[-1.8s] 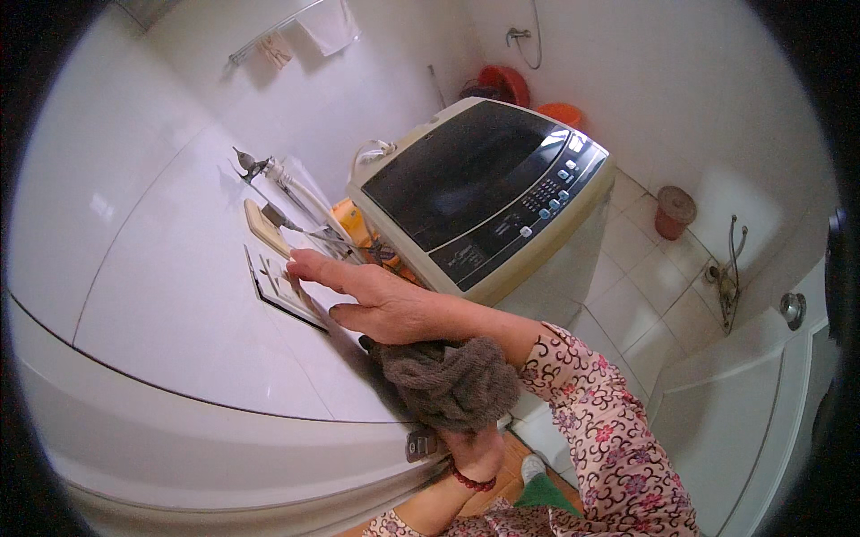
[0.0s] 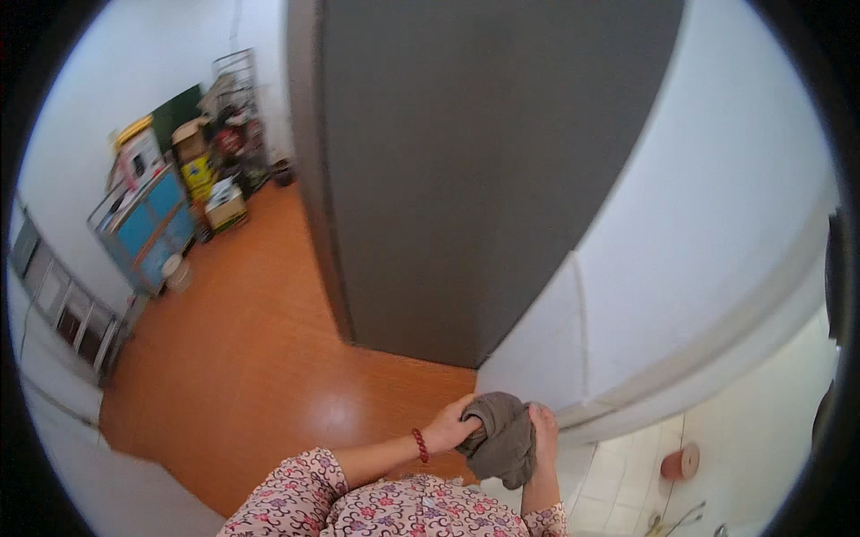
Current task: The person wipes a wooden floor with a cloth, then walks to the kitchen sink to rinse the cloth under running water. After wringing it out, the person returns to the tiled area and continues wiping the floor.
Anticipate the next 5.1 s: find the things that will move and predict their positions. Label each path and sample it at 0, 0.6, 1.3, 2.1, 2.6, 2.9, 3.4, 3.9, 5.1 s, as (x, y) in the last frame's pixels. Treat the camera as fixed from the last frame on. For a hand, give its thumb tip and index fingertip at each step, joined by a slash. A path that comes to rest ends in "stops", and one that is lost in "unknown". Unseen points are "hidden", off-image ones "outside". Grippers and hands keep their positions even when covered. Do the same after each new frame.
gray-brown cloth: (500, 438) (308, 350) (216, 316) (216, 226) (243, 184) (266, 165) (301, 133) (309, 107) (320, 85)
left hand: (484, 420)/(489, 396) (318, 360)/(292, 337) (200, 320)/(211, 315) (197, 227)/(207, 225) (231, 175)/(241, 179) (254, 154)/(264, 157) (290, 126)/(298, 128) (302, 107)/(309, 106) (315, 83)/(319, 86)
right hand: (535, 409)/(527, 409) (315, 327)/(315, 330) (228, 290)/(225, 292) (251, 218)/(251, 224) (256, 185)/(254, 187) (280, 168)/(280, 170) (312, 134)/(312, 137) (318, 61)/(318, 62) (330, 54)/(330, 55)

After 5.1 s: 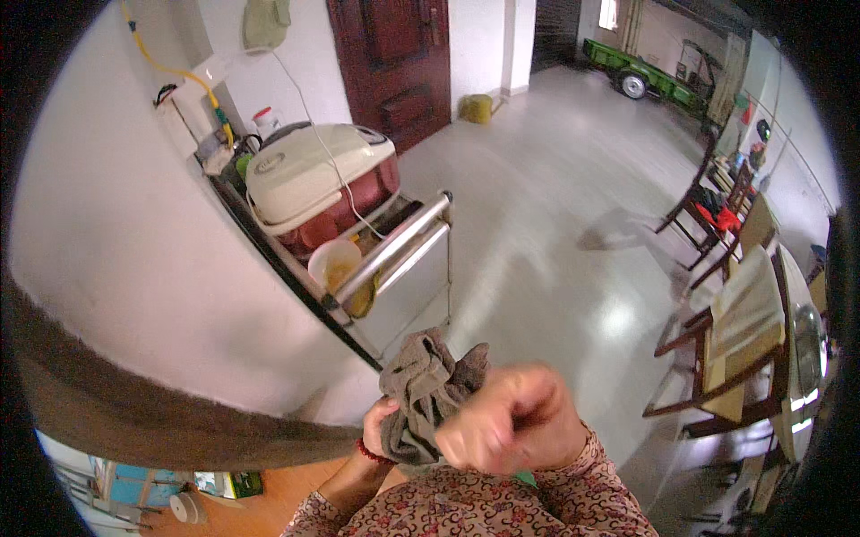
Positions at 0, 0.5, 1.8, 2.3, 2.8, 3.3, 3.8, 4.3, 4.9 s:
gray-brown cloth: (426, 395) (390, 295) (307, 187) (350, 234) (356, 497) outside outside hidden hidden
left hand: (392, 402)/(425, 378) (362, 315)/(366, 294) (302, 192)/(277, 192) (336, 241)/(299, 247) (357, 534)/(323, 513) outside outside unknown
right hand: (503, 472)/(505, 448) (337, 182)/(313, 155) (205, 156)/(183, 127) (355, 179)/(324, 196) (355, 469)/(329, 465) outside outside unknown

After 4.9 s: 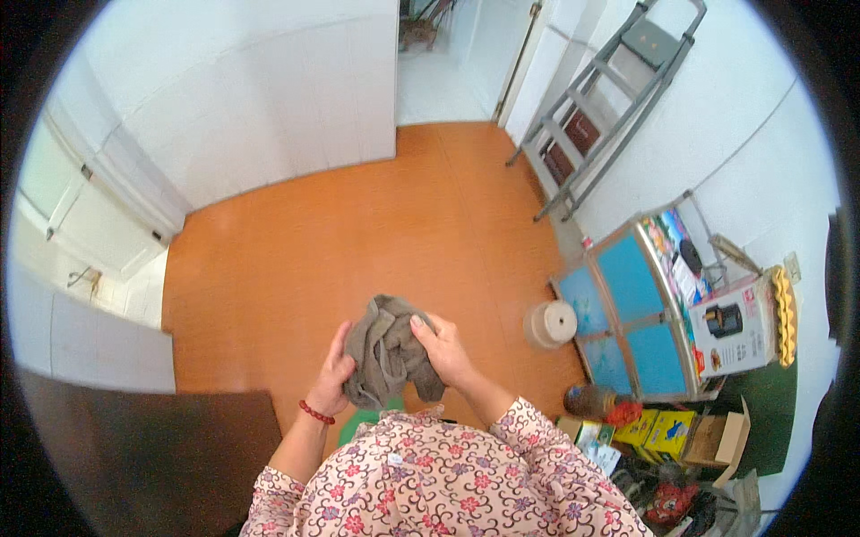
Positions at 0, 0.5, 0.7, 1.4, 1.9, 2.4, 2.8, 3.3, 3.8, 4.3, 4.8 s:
gray-brown cloth: (390, 352) (469, 193) (473, 151) (472, 67) (480, 49) (440, 32) (424, 19) (370, 14) (339, 8) (303, 15) (262, 24)
left hand: (353, 358)/(357, 324) (456, 198)/(458, 185) (457, 153)/(459, 145) (460, 66)/(460, 65) (471, 47)/(467, 49) (433, 32)/(430, 34) (416, 19)/(412, 22) (368, 13)/(363, 17) (335, 9)/(331, 13) (303, 14)/(298, 19) (264, 25)/(258, 29)
right hand: (413, 320)/(401, 322) (501, 172)/(489, 176) (506, 134)/(493, 139) (496, 58)/(486, 62) (495, 42)/(489, 46) (451, 24)/(446, 29) (430, 11)/(426, 16) (370, 10)/(368, 13) (340, 2)/(338, 6) (297, 11)/(297, 14) (258, 20)/(258, 23)

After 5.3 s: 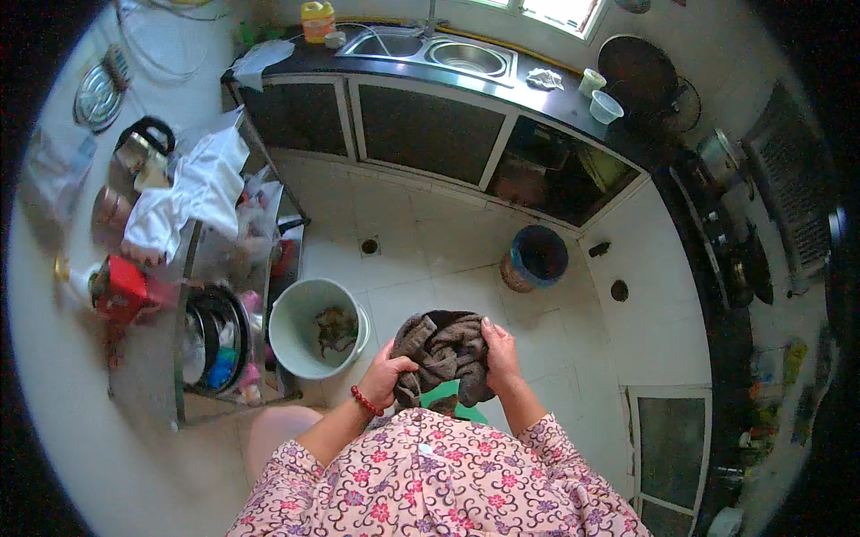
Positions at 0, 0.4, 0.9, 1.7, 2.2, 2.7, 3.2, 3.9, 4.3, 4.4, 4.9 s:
gray-brown cloth: (443, 354) (422, 249) (418, 119) (463, 59) (471, 79) (471, 59) (471, 80) (470, 76) (478, 70) stops
left hand: (415, 367)/(418, 340) (397, 258)/(397, 244) (395, 121)/(401, 115) (441, 64)/(445, 59) (481, 72)/(477, 76) (468, 50)/(464, 52) (473, 77)/(468, 78) (468, 75)/(467, 67) (484, 65)/(477, 67) (490, 56)/(483, 58) (469, 59)/(461, 61)
right hand: (485, 319)/(471, 324) (456, 212)/(444, 221) (449, 99)/(438, 105) (471, 70)/(474, 67) (488, 67)/(477, 81) (480, 64)/(479, 65) (482, 69)/(481, 85) (486, 66)/(489, 81) (487, 68)/(476, 72) (489, 66)/(480, 63) (494, 58)/(491, 61)

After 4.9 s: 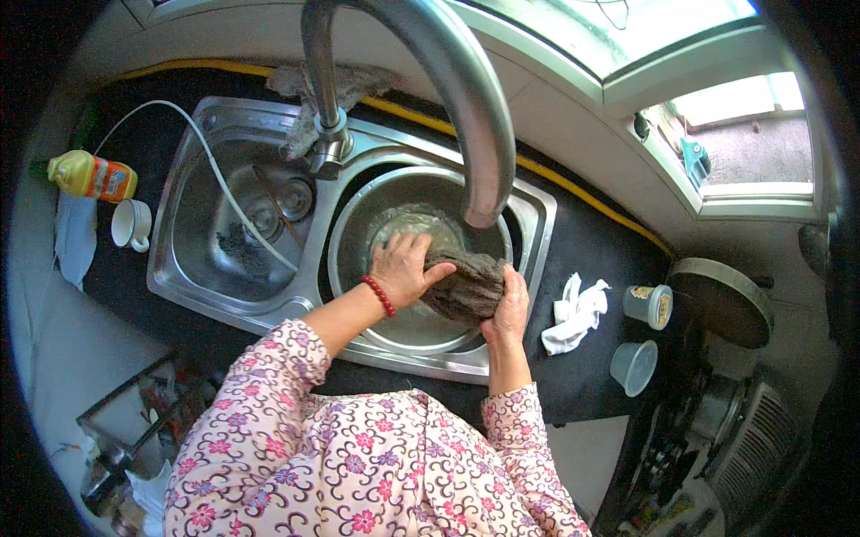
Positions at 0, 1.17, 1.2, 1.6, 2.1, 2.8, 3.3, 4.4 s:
gray-brown cloth: (465, 283) (422, 258) (417, 256) (441, 262) (446, 259) (470, 285) (432, 275) (423, 250)
left hand: (449, 267)/(431, 240) (409, 261)/(425, 229) (408, 267)/(426, 235) (488, 294)/(491, 274) (416, 235)/(420, 210) (491, 280)/(484, 264) (427, 253)/(423, 230) (405, 291)/(425, 273)
right hand: (509, 265)/(500, 268) (471, 292)/(477, 274) (466, 292)/(476, 274) (485, 261)/(459, 255) (480, 254)/(456, 248) (476, 262)/(458, 253) (476, 270)/(453, 269) (460, 280)/(473, 269)

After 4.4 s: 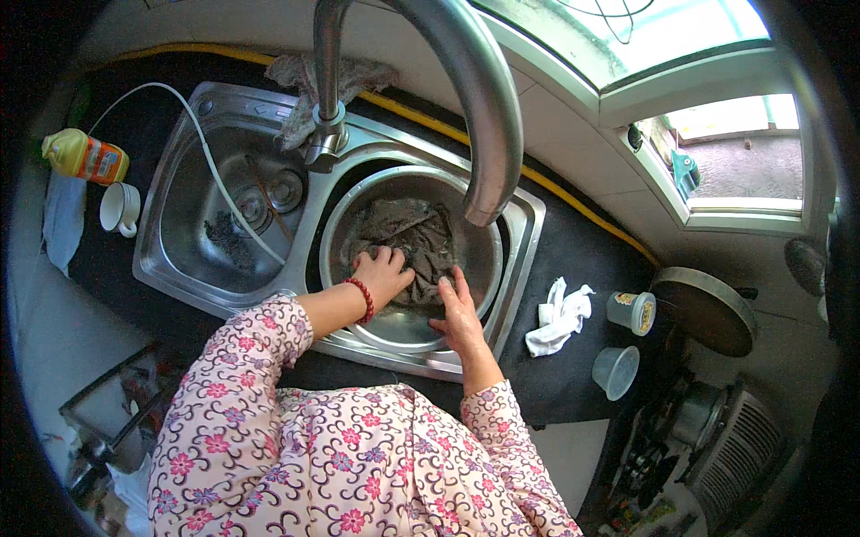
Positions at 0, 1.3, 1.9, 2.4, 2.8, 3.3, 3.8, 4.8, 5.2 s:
gray-brown cloth: (406, 247) (457, 258) (410, 261) (472, 306) (441, 277) (433, 279) (437, 275) stops
left hand: (387, 289)/(407, 271) (472, 278)/(495, 243) (467, 322)/(486, 305) (487, 339)/(502, 327) (390, 242)/(426, 252) (444, 245)/(446, 227) (461, 233)/(458, 216) (453, 266)/(446, 247) (459, 271)/(456, 226)
right hand: (443, 278)/(455, 267) (472, 289)/(448, 283) (487, 288)/(452, 274) (499, 277)/(481, 266) (483, 285)/(457, 265) (420, 316)/(423, 275) (438, 280)/(427, 266) (415, 299)/(428, 278) (496, 268)/(438, 263)

